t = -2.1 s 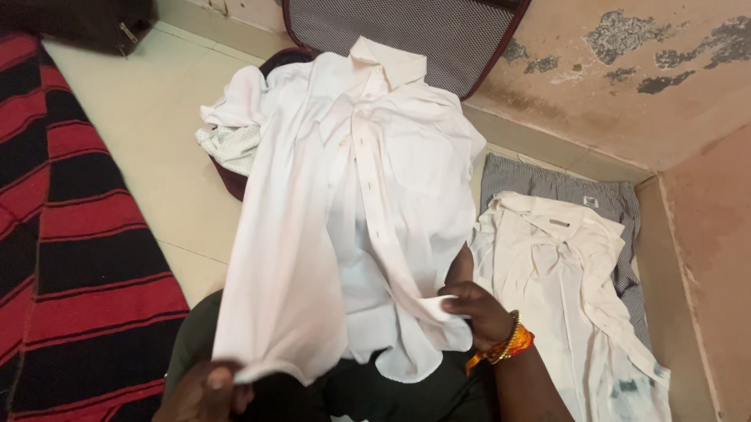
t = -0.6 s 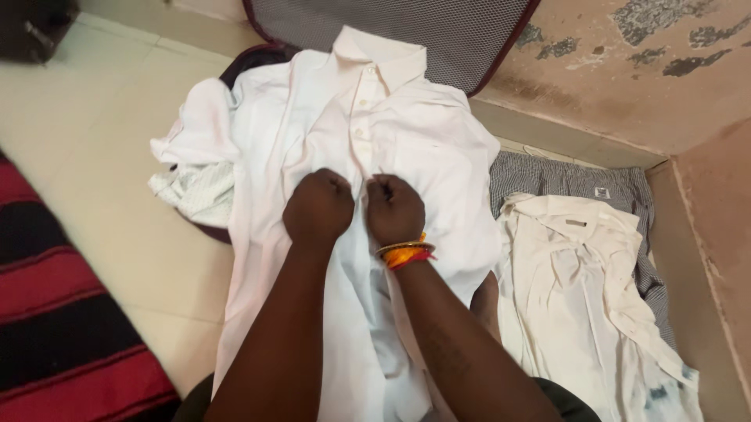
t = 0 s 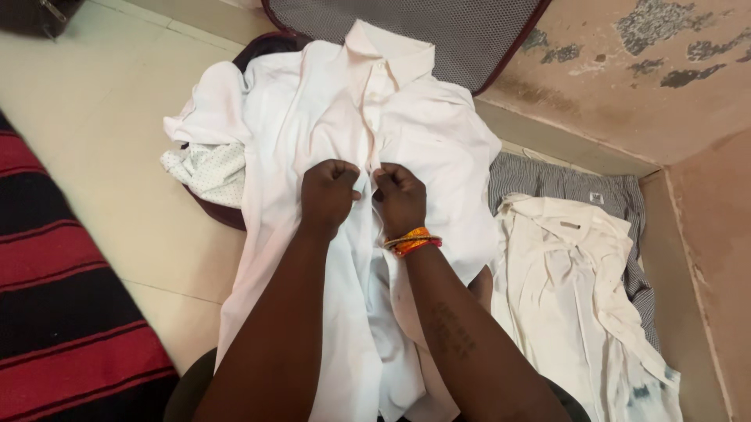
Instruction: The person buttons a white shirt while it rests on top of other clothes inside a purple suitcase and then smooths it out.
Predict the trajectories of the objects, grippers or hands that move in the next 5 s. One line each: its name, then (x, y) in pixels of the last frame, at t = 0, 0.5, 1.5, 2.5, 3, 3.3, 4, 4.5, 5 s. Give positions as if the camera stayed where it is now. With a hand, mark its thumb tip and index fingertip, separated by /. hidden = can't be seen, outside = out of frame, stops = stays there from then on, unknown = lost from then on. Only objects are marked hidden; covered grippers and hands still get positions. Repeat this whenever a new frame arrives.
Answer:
left hand: (355, 172)/(357, 171) (356, 170)/(360, 170) (353, 174)/(359, 175) (357, 177)/(357, 173) (359, 179)/(351, 158) (361, 183)/(357, 165) (355, 179)/(350, 157) (357, 178)/(351, 160) (356, 210)/(353, 198)
right hand: (377, 172)/(374, 170) (376, 173)/(369, 169) (364, 181)/(366, 173) (361, 185)/(363, 176) (371, 179)/(367, 174) (375, 181)/(369, 177) (366, 186)/(367, 178) (372, 185)/(370, 179) (376, 211)/(391, 199)

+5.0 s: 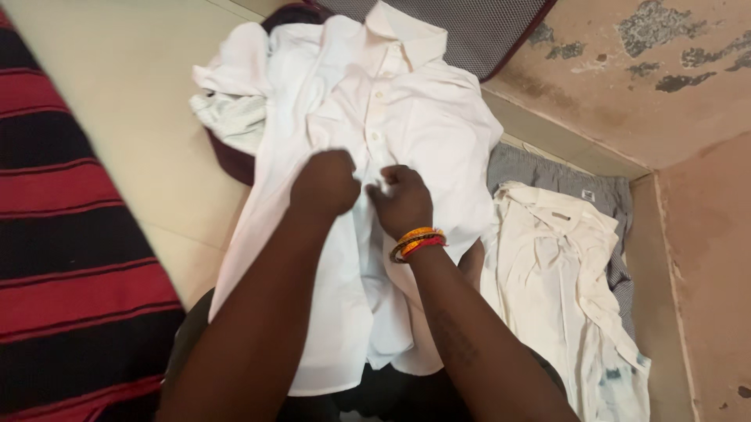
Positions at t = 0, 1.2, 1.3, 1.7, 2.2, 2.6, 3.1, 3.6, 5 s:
white button-up shirt: (363, 199) (356, 186) (356, 186) (356, 188) (357, 187) (356, 185) (353, 178) stops
left hand: (352, 179)/(350, 168) (354, 193)/(345, 180) (355, 193)/(350, 183) (348, 188)/(344, 189) (347, 188)/(349, 191) (349, 185)/(347, 189) (347, 178)/(348, 191) (346, 177)/(341, 179) (341, 170)/(333, 155)
right hand: (371, 181)/(386, 172) (368, 189)/(366, 183) (367, 190)/(364, 184) (368, 192)/(365, 184) (368, 189)/(363, 182) (370, 188)/(361, 182) (359, 202)/(357, 183) (355, 200)/(357, 188) (372, 197)/(369, 193)

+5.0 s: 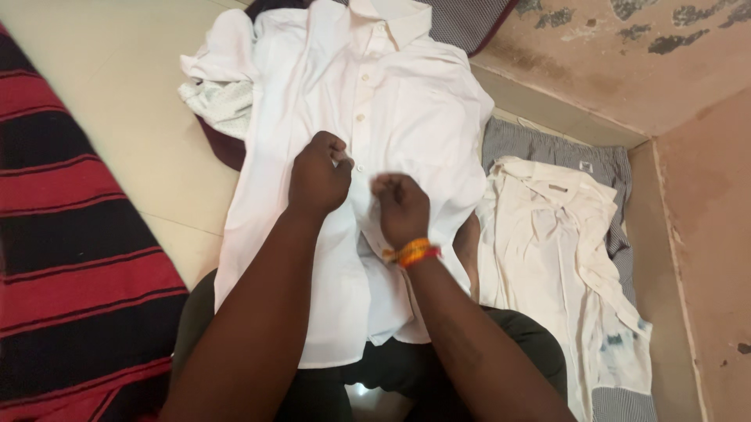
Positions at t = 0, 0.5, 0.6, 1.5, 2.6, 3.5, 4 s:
left hand: (348, 162)/(340, 149) (347, 257)/(330, 246) (332, 243)/(325, 241) (357, 217)/(346, 214) (370, 219)/(370, 209) (363, 219)/(363, 214) (366, 218)/(364, 214)
right hand: (380, 187)/(377, 184) (369, 237)/(373, 223) (368, 228)/(378, 213) (362, 217)/(365, 203) (389, 212)/(384, 212) (375, 223)/(368, 221) (379, 223)/(371, 219)

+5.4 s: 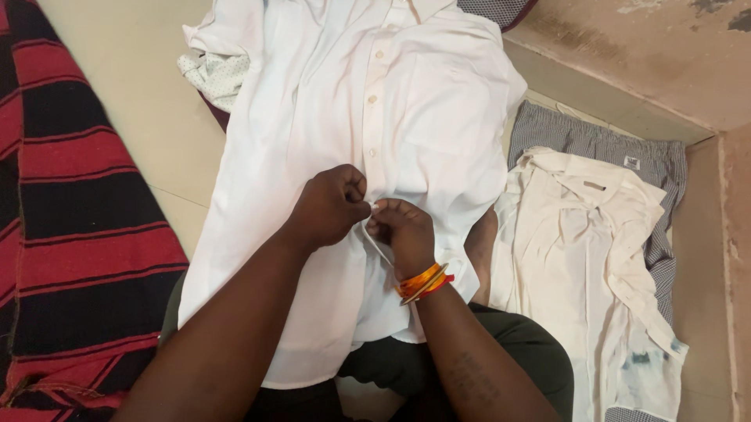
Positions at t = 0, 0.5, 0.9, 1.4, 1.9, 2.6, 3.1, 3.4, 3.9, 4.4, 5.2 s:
left hand: (365, 209)/(359, 197) (356, 209)/(340, 196) (358, 260)/(351, 251) (354, 228)/(362, 212) (372, 259)/(363, 253) (369, 240)/(373, 234) (377, 239)/(372, 237) (377, 237)/(370, 238) (367, 243)/(369, 239) (361, 237)/(364, 239) (358, 246)/(359, 225)
right hand: (378, 210)/(375, 207) (372, 267)/(385, 253) (406, 265)/(407, 253) (401, 244)/(401, 249) (398, 261)/(392, 252) (392, 251)/(389, 247) (388, 244)/(385, 240) (395, 236)/(388, 237) (381, 249)/(380, 244) (371, 255)/(380, 244) (368, 257)/(375, 252)

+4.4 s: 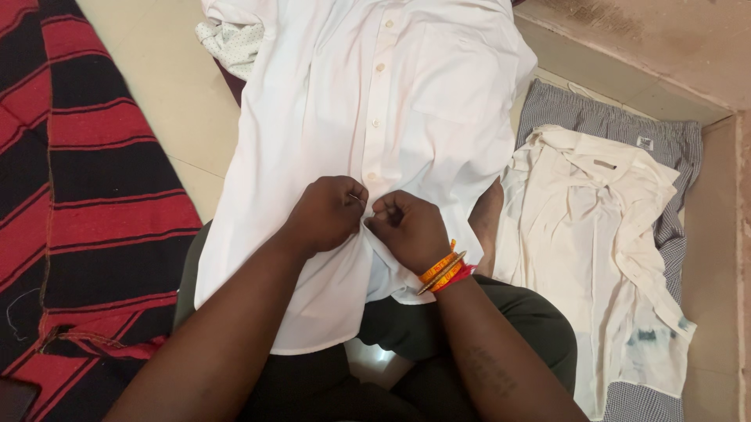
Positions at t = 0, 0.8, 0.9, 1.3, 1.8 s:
left hand: (359, 206)/(363, 208) (356, 214)/(358, 195) (355, 213)/(358, 194) (357, 210)/(359, 188) (362, 205)/(359, 183)

